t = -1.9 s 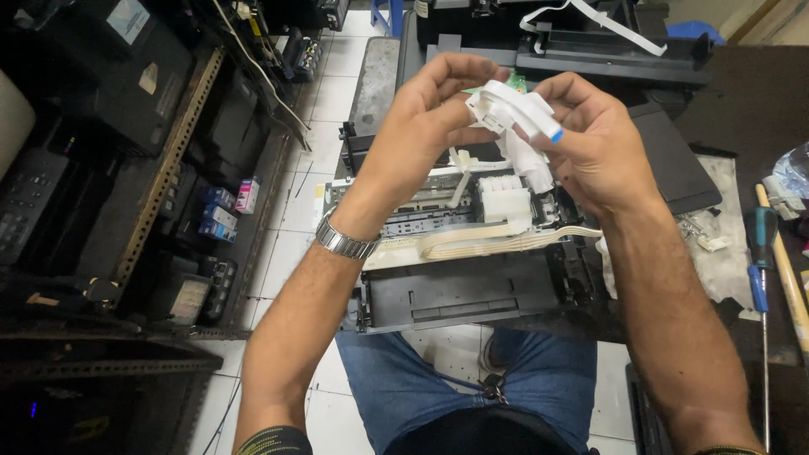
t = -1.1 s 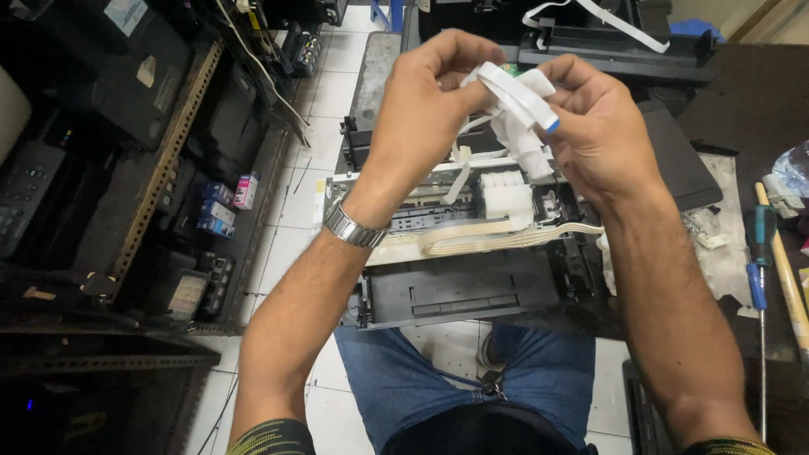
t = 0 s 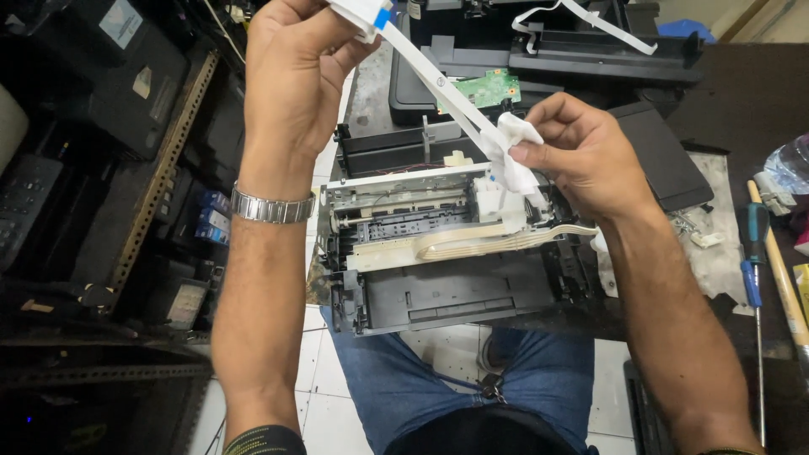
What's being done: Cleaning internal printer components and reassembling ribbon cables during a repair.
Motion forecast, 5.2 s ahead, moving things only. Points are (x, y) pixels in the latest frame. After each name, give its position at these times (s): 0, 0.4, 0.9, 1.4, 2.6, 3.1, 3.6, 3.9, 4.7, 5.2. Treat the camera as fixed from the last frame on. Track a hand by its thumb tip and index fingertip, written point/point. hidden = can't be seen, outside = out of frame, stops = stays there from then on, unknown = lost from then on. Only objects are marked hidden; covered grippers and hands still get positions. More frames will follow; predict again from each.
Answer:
white flat ribbon cable with blue tips: (411, 53) (402, 50) (440, 53) (461, 60) (501, 65) (477, 59) (458, 58) (457, 72) (506, 158) (554, 124)
crumpled white tissue: (518, 154) (521, 140) (503, 158) (482, 197) (497, 192) (546, 174) (664, 152) (669, 154) (686, 158) (686, 158)
left hand: (363, 14)/(356, 2) (367, 20)/outside (399, 5)/(402, 4) (430, 5)/outside (459, 16)/outside (445, 18)/(440, 2) (446, 22)/outside (452, 41)/(451, 18) (517, 138)/(530, 88) (529, 162)/(524, 90)
right hand: (513, 155)/(529, 130) (533, 130)/(549, 114) (516, 163)/(520, 147) (494, 175)/(491, 159) (494, 173)/(511, 150) (563, 160)/(565, 146) (648, 166)/(663, 141) (654, 144)/(679, 118) (531, 159)/(531, 132) (576, 135)/(573, 128)

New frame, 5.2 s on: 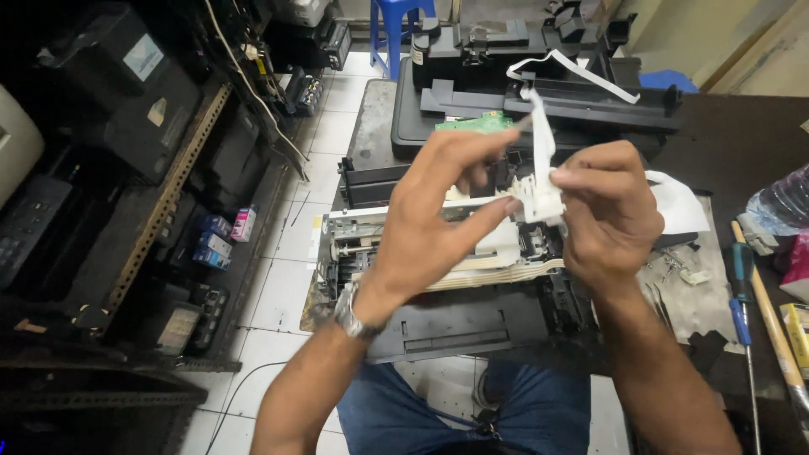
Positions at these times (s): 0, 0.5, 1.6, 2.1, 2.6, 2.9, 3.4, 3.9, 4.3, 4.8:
white flat ribbon cable with blue tips: (541, 171) (535, 201) (473, 206) (446, 219) (444, 235) (461, 231) (483, 218) (500, 122) (513, 71) (519, 56)
left hand: (518, 204)/(512, 142) (517, 254)/(525, 259) (545, 254)/(541, 244) (553, 262)/(552, 247) (471, 241)/(465, 190) (473, 252)/(469, 200) (499, 259)/(496, 214) (466, 154)/(477, 151) (426, 70)/(453, 95) (464, 62)/(467, 116)
right hand: (561, 180)/(558, 175) (571, 236)/(591, 220) (559, 265)/(569, 222) (566, 252)/(584, 226) (606, 253)/(629, 240) (600, 252)/(619, 237) (579, 244)/(603, 222) (586, 135)/(619, 113) (565, 89)/(581, 76) (567, 78)/(579, 64)

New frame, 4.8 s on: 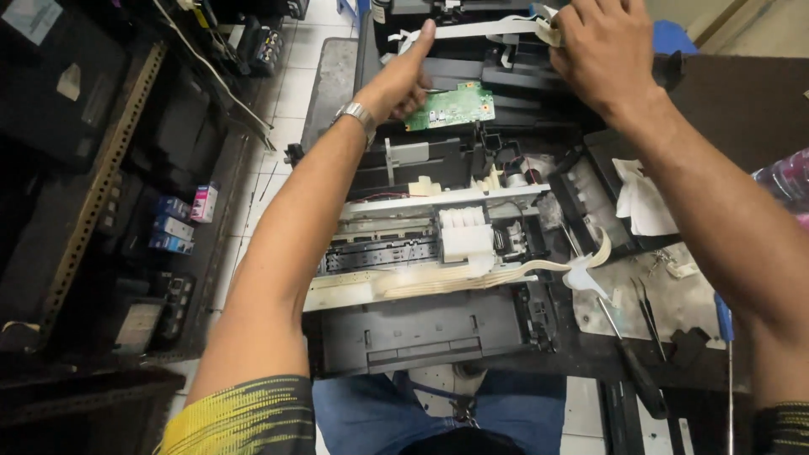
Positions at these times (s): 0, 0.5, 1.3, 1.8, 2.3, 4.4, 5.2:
white flat ribbon cable with blue tips: (493, 28) (487, 31) (496, 66) (496, 66) hidden hidden hidden
left hand: (428, 25)/(436, 92) (444, 101)/(428, 110) (419, 105)/(384, 114) (238, 245)/(236, 269) outside (298, 420)/(312, 408) (372, 302)/(367, 279)
right hand: (554, 41)/(569, 25) (552, 58)/(568, 32) (531, 86)/(558, 21) (564, 202)/(568, 170) (509, 316)/(511, 308) unknown

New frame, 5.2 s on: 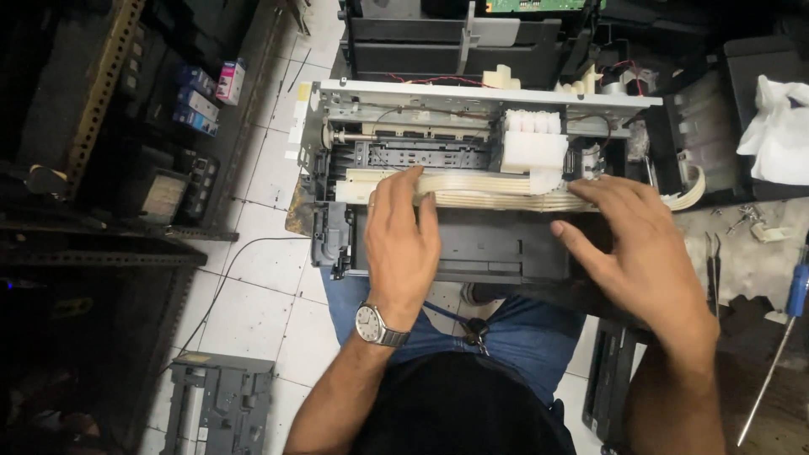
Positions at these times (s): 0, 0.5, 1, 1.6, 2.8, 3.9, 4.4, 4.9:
cream ink tube bundle: (506, 200) (501, 222) (498, 226) (499, 234) (515, 227) (506, 226) stops
left hand: (422, 196)/(419, 169) (455, 206)/(439, 173) (444, 234)/(422, 192) (434, 225)/(409, 192) (459, 264)/(420, 212) (489, 73)/(478, 81) (646, 63)/(582, 64) (666, 76)/(619, 91)
right hand: (559, 233)/(569, 188) (552, 230)/(560, 192) (548, 247)/(553, 209) (539, 257)/(543, 209) (620, 223)/(623, 197) (631, 228)/(637, 216) (514, 174)/(570, 156) (676, 161)/(665, 156)

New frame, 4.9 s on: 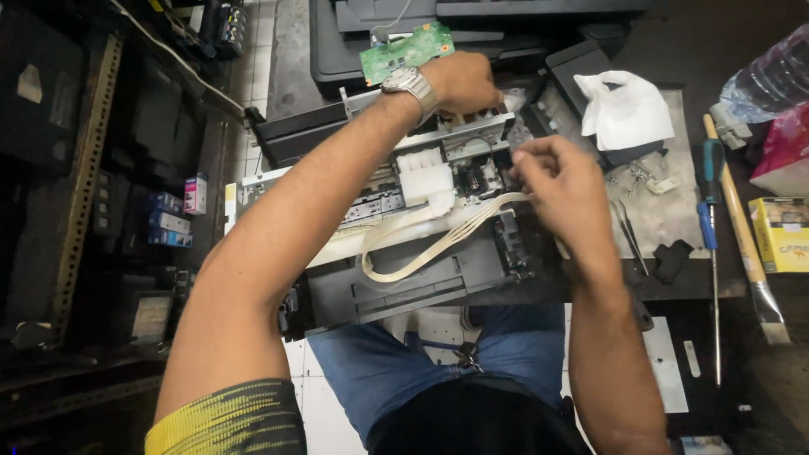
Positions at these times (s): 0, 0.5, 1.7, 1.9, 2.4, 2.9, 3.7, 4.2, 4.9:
left hand: (505, 95)/(476, 116) (499, 100)/(485, 118) (512, 115)/(513, 112) (506, 111)/(510, 106) (520, 115)/(507, 118) (526, 132)/(509, 106) (510, 128)/(510, 115) (509, 121)/(510, 105) (312, 267)/(281, 298)
right hand: (520, 158)/(516, 156) (525, 154)/(515, 158) (519, 144)/(518, 136) (508, 155)/(510, 142) (512, 152)/(509, 136) (521, 155)/(526, 138) (469, 208)/(481, 184) (614, 262)/(608, 263) (715, 269)/(721, 279)

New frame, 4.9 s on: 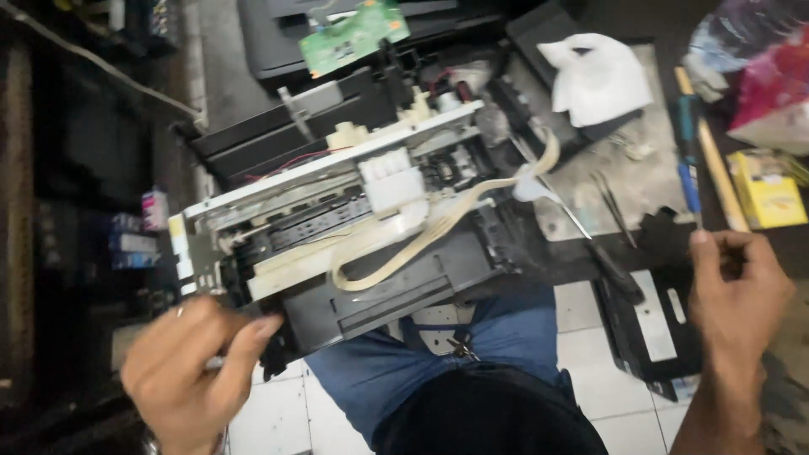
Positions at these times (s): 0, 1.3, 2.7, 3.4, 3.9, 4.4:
left hand: (274, 313)/(244, 350) (367, 396)/(354, 424) (370, 383)/(370, 394) (372, 383)/(372, 392) stops
right hand: (705, 235)/(711, 245) (496, 226)/(498, 235) (509, 220)/(509, 226) (512, 221)/(515, 227) (509, 225)/(508, 235) (504, 228)/(498, 234)

